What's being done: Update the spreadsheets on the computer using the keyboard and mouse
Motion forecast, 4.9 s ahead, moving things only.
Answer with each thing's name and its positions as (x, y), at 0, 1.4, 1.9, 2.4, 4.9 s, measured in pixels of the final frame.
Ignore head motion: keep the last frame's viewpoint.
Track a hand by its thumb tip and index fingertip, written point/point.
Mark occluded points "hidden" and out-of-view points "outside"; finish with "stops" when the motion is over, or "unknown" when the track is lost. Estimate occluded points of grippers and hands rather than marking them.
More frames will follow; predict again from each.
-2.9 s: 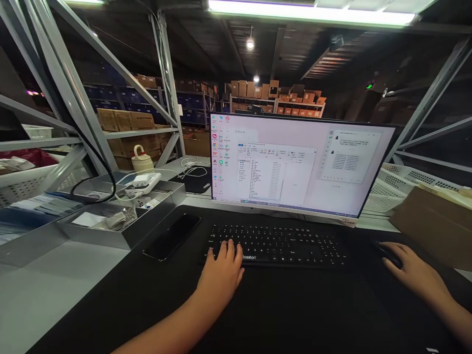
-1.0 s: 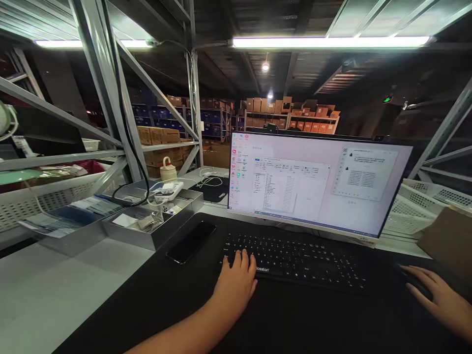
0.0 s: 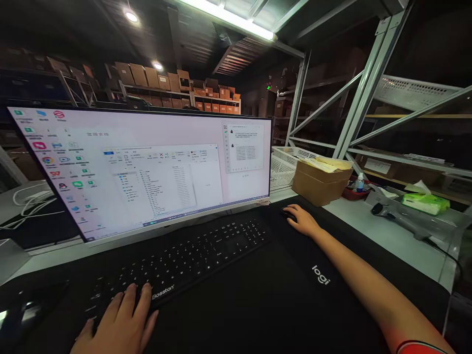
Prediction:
left hand: (139, 317)/(147, 290) (151, 318)/(150, 289) stops

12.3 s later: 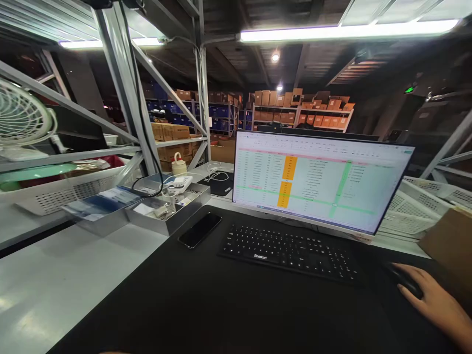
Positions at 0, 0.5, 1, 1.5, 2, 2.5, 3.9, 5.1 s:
black computer mouse: (403, 279) (401, 279) (405, 278) (405, 278) (411, 277) (410, 276) (406, 270) (406, 269)
right hand: (399, 283)/(394, 266) (396, 282)/(389, 266) (401, 282)/(396, 265) (403, 281)/(398, 266) (410, 281)/(404, 264) (412, 283)/(404, 264) (406, 276)/(401, 260) (405, 273)/(401, 260)

